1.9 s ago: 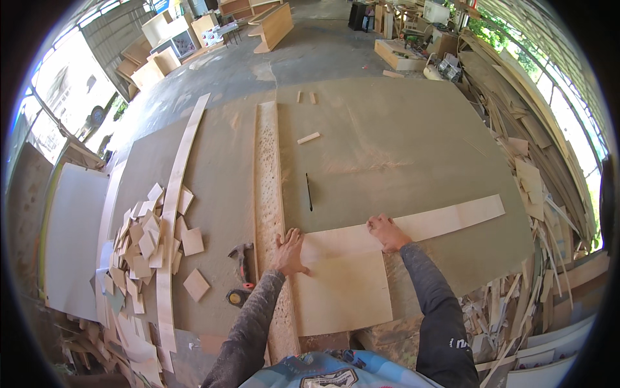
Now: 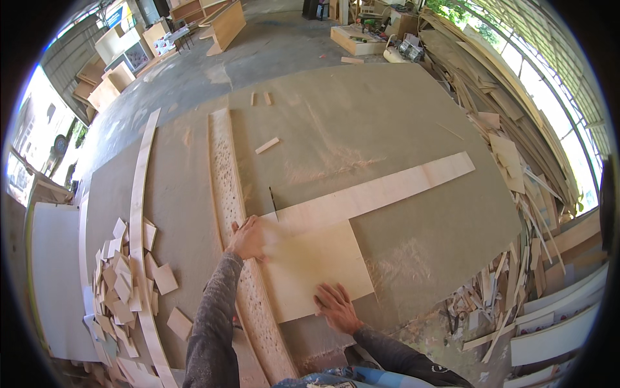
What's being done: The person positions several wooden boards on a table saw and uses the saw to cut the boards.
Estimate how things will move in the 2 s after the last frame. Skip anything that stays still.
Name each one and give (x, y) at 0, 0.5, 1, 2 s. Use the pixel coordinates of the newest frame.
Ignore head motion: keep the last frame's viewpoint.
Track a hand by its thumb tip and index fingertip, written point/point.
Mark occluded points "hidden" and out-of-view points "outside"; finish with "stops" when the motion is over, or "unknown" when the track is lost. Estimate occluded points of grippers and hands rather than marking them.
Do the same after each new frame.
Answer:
long plywood strip: (376, 193) (367, 176) (375, 174) (375, 174)
wide rectangular plywood push board: (316, 270) (305, 250) (317, 275) (332, 301)
small square plywood piece: hidden (261, 210) (272, 237) (145, 300)
left hand: (265, 262)/(262, 225) (258, 243)/(250, 205) (267, 268)/(262, 233) (209, 321)/(198, 318)
right hand: (321, 312)/(315, 299) (312, 294)/(306, 281) (324, 319)/(318, 305) (370, 217)/(367, 198)

